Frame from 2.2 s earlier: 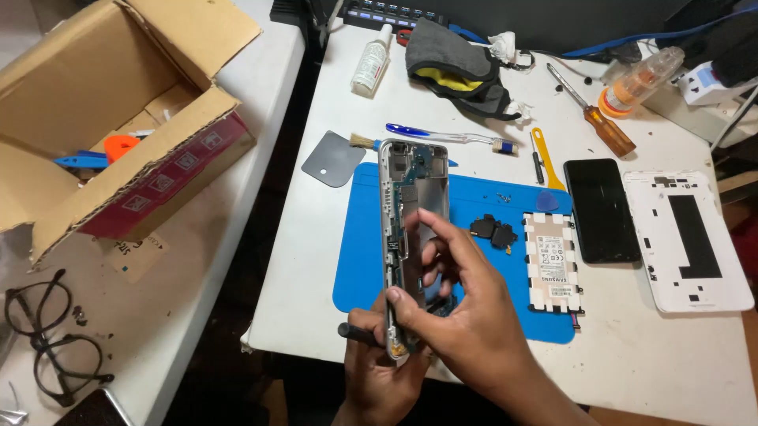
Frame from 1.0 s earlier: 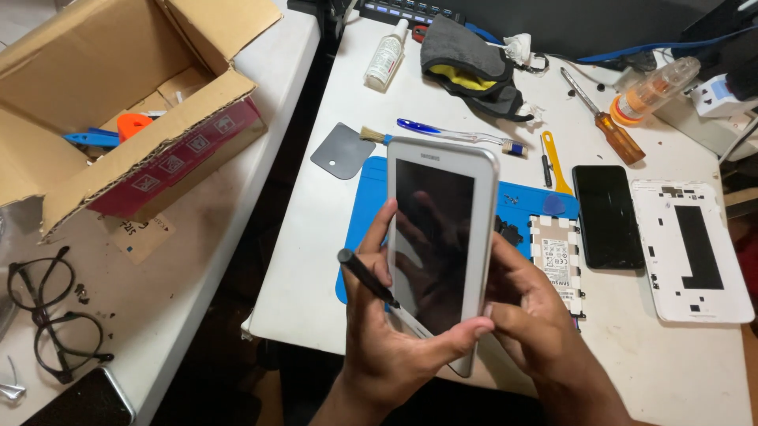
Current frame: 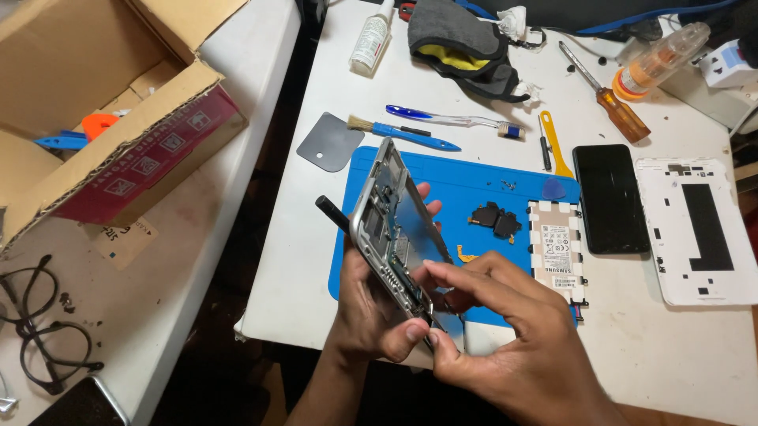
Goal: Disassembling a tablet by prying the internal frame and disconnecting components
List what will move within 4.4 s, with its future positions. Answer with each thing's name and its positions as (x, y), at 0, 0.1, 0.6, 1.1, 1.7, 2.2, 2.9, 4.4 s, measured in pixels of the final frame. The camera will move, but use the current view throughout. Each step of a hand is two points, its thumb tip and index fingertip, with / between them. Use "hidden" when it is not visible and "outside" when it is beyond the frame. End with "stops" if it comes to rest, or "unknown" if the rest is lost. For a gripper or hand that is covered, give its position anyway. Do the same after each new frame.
opened white tablet: (403, 243) (400, 242) (399, 252) (395, 259) (388, 262) (397, 260) (385, 281) (394, 232)
black precision screwdriver: (336, 215) (330, 215) (326, 224) (322, 216) (328, 207) (346, 211) (283, 244) (293, 264)
blue-green tablet motherboard: (397, 254) (393, 254) (393, 276) (398, 300) (393, 308) (397, 299) (401, 312) (422, 228)
left hand: (424, 326)/(389, 194) (417, 325)/(384, 193) (419, 342)/(392, 197) (411, 339)/(383, 200) (384, 277)/(373, 194) (353, 232)/(354, 192) (280, 406)/(319, 291) (311, 269)/(321, 261)
right hand: (433, 331)/(423, 257) (430, 329)/(423, 261) (441, 349)/(430, 287) (429, 351)/(425, 292) (407, 329)/(422, 283) (361, 281)/(394, 222) (427, 309)/(415, 296) (408, 312)/(415, 302)

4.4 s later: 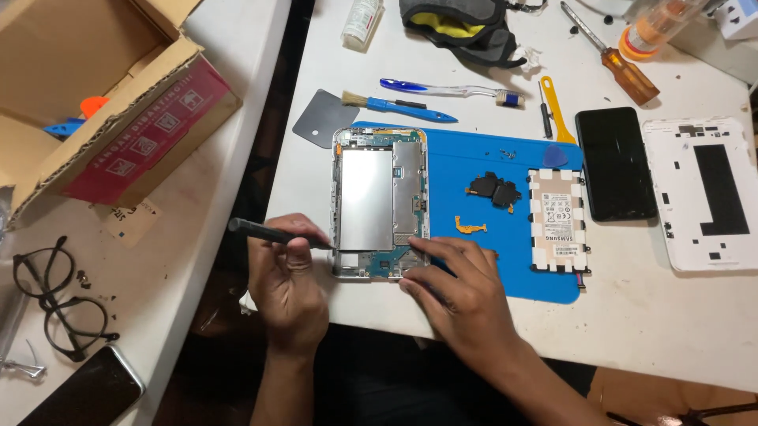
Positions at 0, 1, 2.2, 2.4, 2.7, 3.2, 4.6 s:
black precision screwdriver: (278, 235) (363, 250) (365, 246) (368, 247) (366, 247) (396, 259) (386, 259)
left hand: (295, 239)/(307, 234) (386, 259)/(378, 238) (390, 262)/(358, 202) (390, 264)/(362, 204) (388, 261)/(362, 205) (414, 274)/(415, 265) (397, 260)/(407, 236)
right hand: (401, 285)/(408, 275) (406, 271)/(403, 269) (407, 274)/(401, 269) (407, 275)/(402, 270) (407, 274)/(401, 269) (441, 257)/(433, 256) (391, 255)/(365, 235)

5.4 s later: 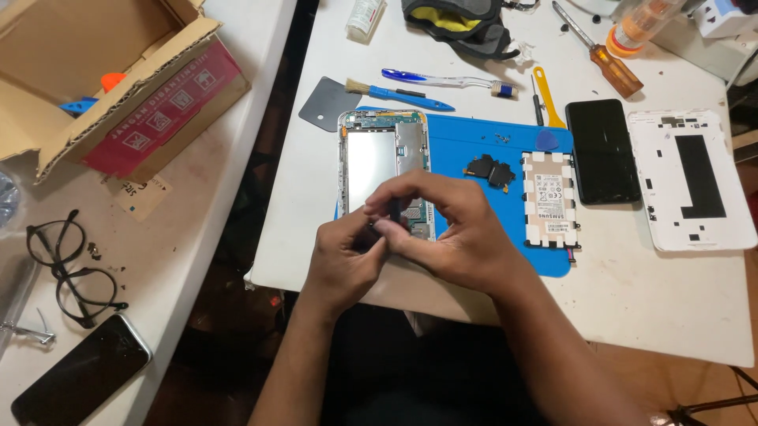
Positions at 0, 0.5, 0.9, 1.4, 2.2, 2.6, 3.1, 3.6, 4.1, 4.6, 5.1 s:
black precision screwdriver: (388, 215) (391, 218) (396, 218) (405, 209) (350, 198) (332, 192) (328, 194) (328, 204) (335, 216) (333, 217) (344, 223)
left hand: (391, 235)/(395, 224) (396, 240)/(396, 227) (406, 240)/(395, 224) (403, 237)/(403, 226) (378, 209)/(365, 198) (364, 204)/(352, 192) (361, 204)/(337, 180) (357, 216)/(337, 188) (359, 228)/(349, 200) (357, 230)/(347, 199) (363, 234)/(362, 212)
right hand: (379, 224)/(371, 205) (387, 227)/(360, 206) (384, 220)/(354, 191) (397, 222)/(376, 178) (401, 248)/(396, 230) (445, 236)/(436, 227) (516, 216)/(504, 195) (472, 234)/(464, 226) (396, 253)/(392, 239) stops

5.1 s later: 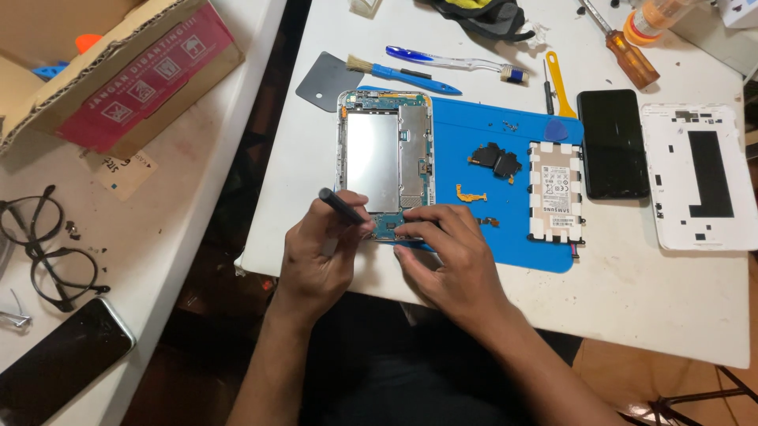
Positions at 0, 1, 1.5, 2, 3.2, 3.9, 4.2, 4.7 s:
black precision screwdriver: (345, 209) (366, 214) (360, 217) (347, 226) (347, 212) (318, 202) (312, 198) (304, 199)
left hand: (364, 222)/(364, 198) (371, 225)/(375, 212) (375, 229)/(354, 235) (379, 233)/(370, 229) (378, 229)/(376, 209) (365, 208)/(337, 205) (361, 205)/(330, 199) (352, 203)/(323, 196)
right hand: (399, 245)/(396, 233) (355, 232)/(348, 202) (343, 234)/(342, 206) (351, 247)/(315, 228) (353, 220)/(328, 207) (381, 248)/(378, 226) (373, 242)/(376, 232) (498, 200)/(496, 199)

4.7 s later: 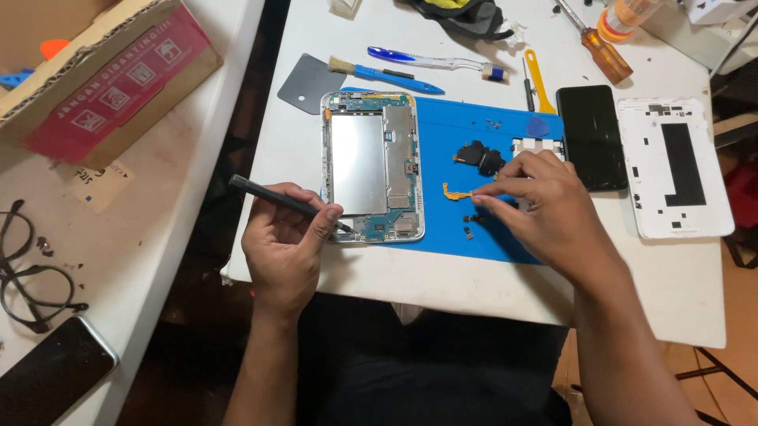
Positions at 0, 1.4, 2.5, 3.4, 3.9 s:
black precision screwdriver: (288, 202) (292, 191) (327, 211) (344, 223) (345, 220)
left hand: (337, 204)/(307, 198) (311, 199)/(323, 186) (365, 220)/(342, 229) (368, 217)/(355, 234) (363, 218)/(353, 236)
right hand: (482, 196)/(480, 195) (373, 238)/(381, 211) (402, 224)/(385, 196) (401, 220)/(389, 165) (399, 233)/(389, 185)

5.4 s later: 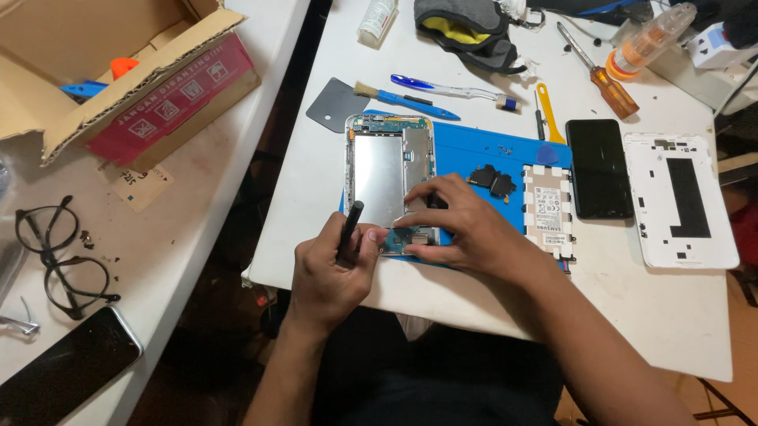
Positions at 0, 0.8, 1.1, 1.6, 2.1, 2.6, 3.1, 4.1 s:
black precision screwdriver: (349, 230) (338, 235) (342, 233) (325, 218) (315, 216) (330, 221) (395, 244) (406, 251)
blue-green tablet motherboard: (417, 173) (417, 173) (416, 175) (416, 174) (421, 166) (423, 167) (432, 173) (429, 175)
left hand: (374, 226)/(360, 252) (373, 228)/(364, 254) (363, 225)/(357, 259) (360, 223)/(343, 249) (355, 222)/(331, 247) (363, 221)/(342, 251) (434, 244)/(422, 223) (433, 247)/(415, 228)
right hand: (407, 248)/(398, 226) (404, 241)/(406, 226) (406, 246)/(405, 225) (405, 242)/(401, 223) (408, 238)/(404, 223) (417, 237)/(413, 223) (449, 228)/(423, 221) (414, 157)/(408, 151)

